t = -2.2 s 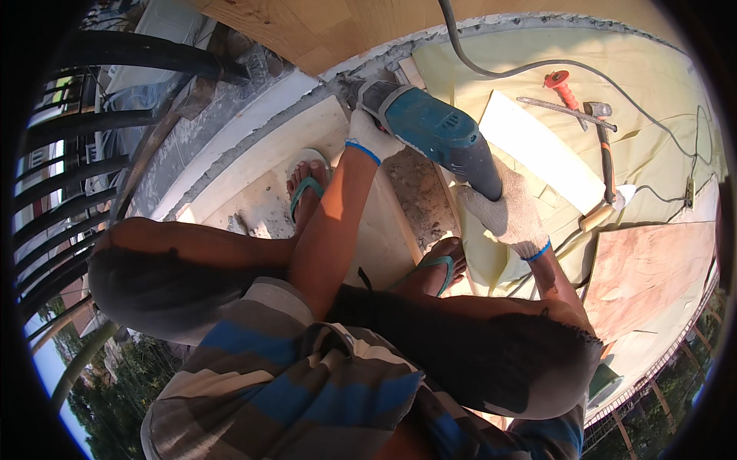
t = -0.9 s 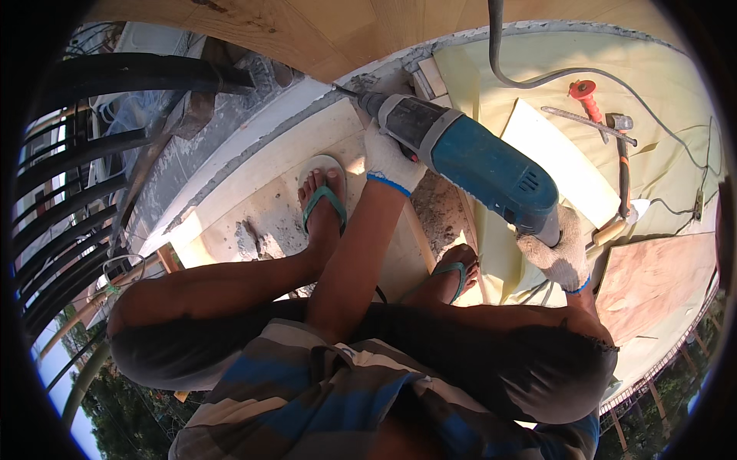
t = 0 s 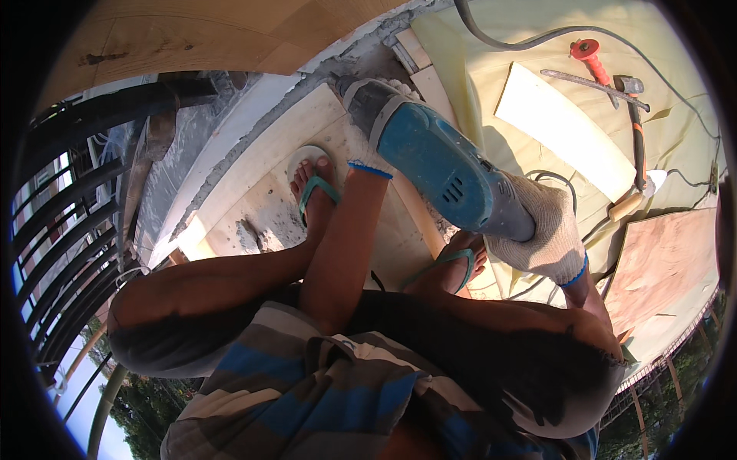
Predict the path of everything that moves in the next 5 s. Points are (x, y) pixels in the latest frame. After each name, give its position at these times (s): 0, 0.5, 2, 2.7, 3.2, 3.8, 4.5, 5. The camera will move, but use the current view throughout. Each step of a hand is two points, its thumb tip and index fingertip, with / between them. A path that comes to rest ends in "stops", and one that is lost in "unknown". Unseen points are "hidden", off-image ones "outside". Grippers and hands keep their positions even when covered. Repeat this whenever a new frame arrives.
teal and grey rotary hammer drill: (428, 155) (466, 164) (443, 150) (428, 143) (440, 140) (453, 161) (439, 111) (466, 165)
left hand: (355, 94)/(378, 85) (376, 104)/(402, 96) (360, 96)/(380, 86) (357, 94)/(375, 85) (348, 88)/(368, 78) (356, 97)/(378, 90) (345, 70)/(368, 55) (370, 104)/(403, 97)
right hand: (489, 237)/(482, 176) (509, 255)/(511, 225) (485, 231)/(490, 203) (470, 224)/(470, 194) (483, 225)/(492, 182) (493, 242)/(495, 208) (497, 205)/(495, 169) (491, 244)/(494, 231)

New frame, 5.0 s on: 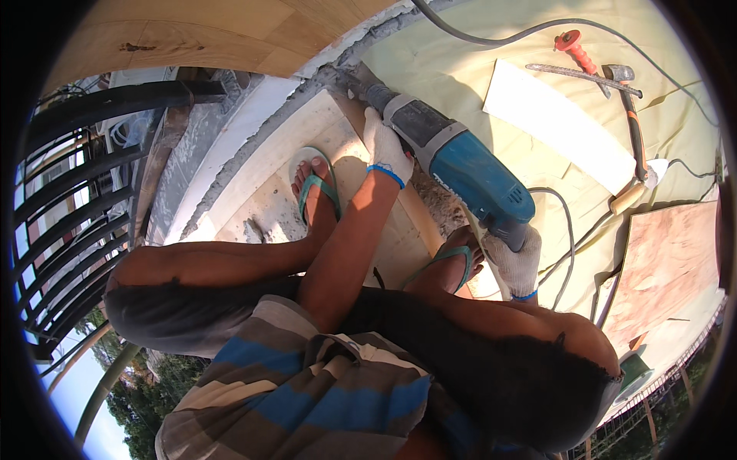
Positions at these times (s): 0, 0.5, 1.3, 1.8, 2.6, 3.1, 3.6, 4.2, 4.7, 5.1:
teal and grey rotary hammer drill: (458, 161) (447, 175) (420, 196) (434, 133) (452, 173) (440, 178) (436, 189) (437, 187) (433, 189) (435, 193)
left hand: (368, 108)/(398, 101) (363, 118)/(396, 110) (356, 122)/(392, 118) (342, 94)/(368, 81) (393, 119)/(401, 132) (424, 90)/(416, 99) (510, 126)/(502, 107) (504, 125)/(514, 101) (524, 84)/(516, 71) (515, 108)/(524, 63)
right hand: (486, 238)/(490, 226) (478, 249)/(485, 225) (439, 275)/(448, 251) (465, 220)/(470, 197) (471, 227)/(478, 221) (461, 238)/(467, 224) (453, 247)/(460, 229) (449, 249)/(460, 234) (444, 251)/(454, 231) (440, 249)/(451, 227)

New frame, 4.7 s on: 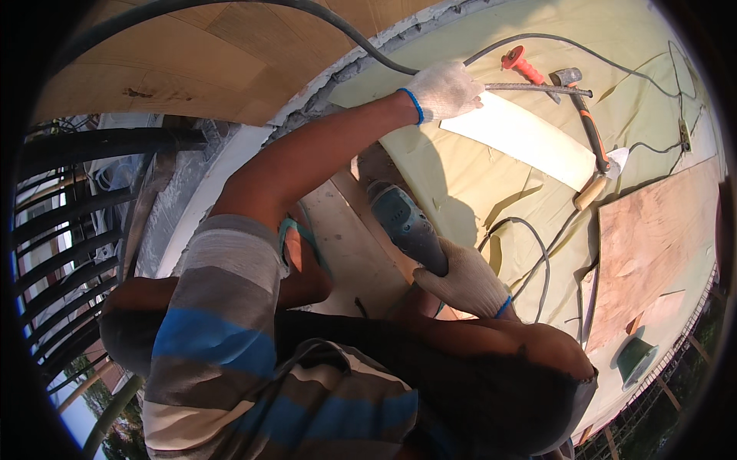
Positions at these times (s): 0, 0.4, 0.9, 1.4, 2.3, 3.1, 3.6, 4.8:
teal and grey rotary hammer drill: (401, 219) (395, 222) (394, 212) (381, 187) (331, 200) (339, 210) (339, 195) (340, 202)
narrow pale plywood board: (521, 136) (521, 136) (521, 136) (521, 136) (516, 139) (522, 126) (538, 104) (367, 145)
left hand: (476, 108)/(468, 97) (471, 132)/(475, 88) (423, 174)/(448, 157) (367, 211)/(437, 169) (321, 232)/(341, 229) (324, 237)/(349, 229) (326, 236)/(349, 229) (329, 236)/(344, 226)
right hand: (418, 273)/(426, 255) (414, 272)/(422, 252) (412, 262)/(424, 249) (390, 228)/(393, 236) (501, 171)/(511, 150) (503, 138)/(502, 120) (548, 109)/(554, 85) (405, 189)/(411, 178)

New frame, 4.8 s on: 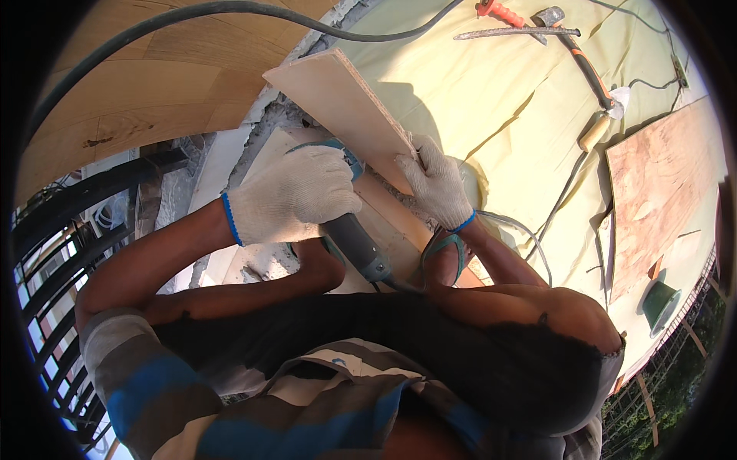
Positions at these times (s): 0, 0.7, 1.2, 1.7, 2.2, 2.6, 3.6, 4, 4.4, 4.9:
teal and grey rotary hammer drill: (336, 184) (342, 182) (339, 185) (332, 181) (336, 188) (339, 193) (354, 193) stops
narrow pale plywood board: (351, 121) (375, 155) (367, 147) (382, 137) (356, 142) (352, 150) (355, 147) (360, 159) (363, 161) (359, 155)
pale yellow plastic sheet: (507, 121) (507, 121) (507, 121) (507, 121) (507, 121) (507, 121) (489, 129) stops
left hand: (328, 223)/(340, 210) (323, 226)/(345, 211) (328, 221)/(341, 210) (323, 215)/(337, 205) (326, 222)/(335, 206) (329, 242)/(327, 211) (365, 106)/(344, 95) (378, 166)/(362, 151) (390, 154)/(393, 135) (421, 95)/(404, 105)
right hand: (399, 158)/(404, 146) (393, 189)/(394, 174) (391, 192)/(391, 176) (411, 173)/(412, 153) (396, 186)/(395, 166) (384, 187)/(384, 167) (375, 192)/(378, 171) (372, 192)/(374, 169) stops

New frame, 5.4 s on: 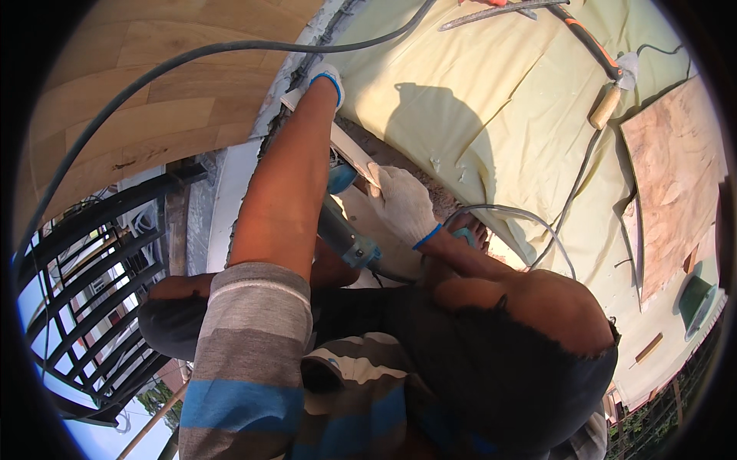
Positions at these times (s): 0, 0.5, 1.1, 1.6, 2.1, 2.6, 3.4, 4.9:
narrow pale plywood board: (351, 152) (355, 155) (351, 152) (365, 137) (361, 131) (369, 125) (373, 131) (379, 119)
left hand: (342, 81)/(335, 85) (334, 73)/(339, 83) (353, 43)/(358, 54) (359, 44)/(361, 52) (387, 53)/(390, 65) (391, 88)/(395, 74) (403, 104)/(405, 98) (382, 206)/(415, 175)
right hand: (372, 186)/(372, 167) (372, 191)/(374, 170) (372, 182)/(373, 164) (376, 160)/(381, 153) (377, 157)/(379, 150) (392, 145)/(391, 135) (386, 144)/(387, 140) (396, 137)/(402, 127)

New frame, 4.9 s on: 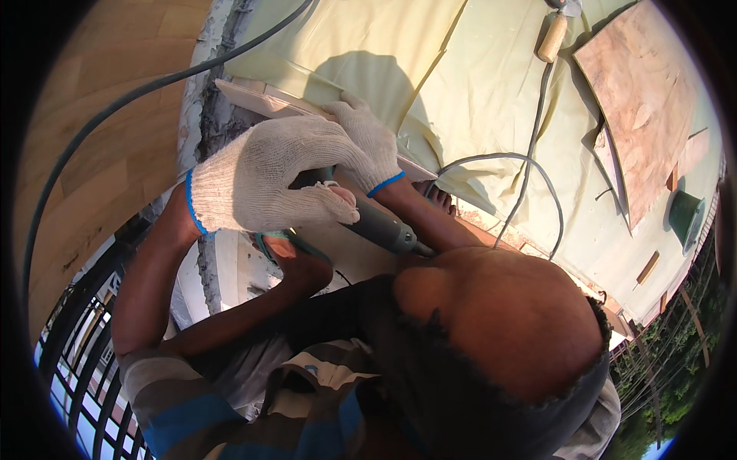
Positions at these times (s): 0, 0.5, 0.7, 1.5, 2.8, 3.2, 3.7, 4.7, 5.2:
teal and grey rotary hammer drill: (351, 201) (290, 178) (271, 181) (263, 190) (265, 194) (261, 187) (264, 186) (257, 189) (257, 183)
narrow pale plywood board: (302, 112) (301, 117) (320, 97) (334, 79) (321, 68) (340, 76) (340, 76) (325, 58) (313, 106)
pale yellow plastic sheet: (443, 75) (443, 75) (443, 75) (443, 75) (443, 75) (443, 78) (444, 83) (395, 76) (395, 76)
left hand: (321, 212)/(348, 167) (325, 245)/(344, 226) (297, 257)/(311, 231) (286, 258)/(297, 228) (288, 261)/(300, 231) (286, 254)/(295, 223) (291, 255)/(299, 224) (291, 249)/(295, 221) (287, 245)/(298, 210)
right hand: (325, 124)/(330, 112) (328, 116)/(331, 111) (345, 87)/(351, 81) (341, 56)/(344, 35) (345, 105)/(325, 75) (405, 161)/(411, 150) (419, 156)/(423, 150) (384, 101)/(377, 50) (359, 158)/(363, 109)

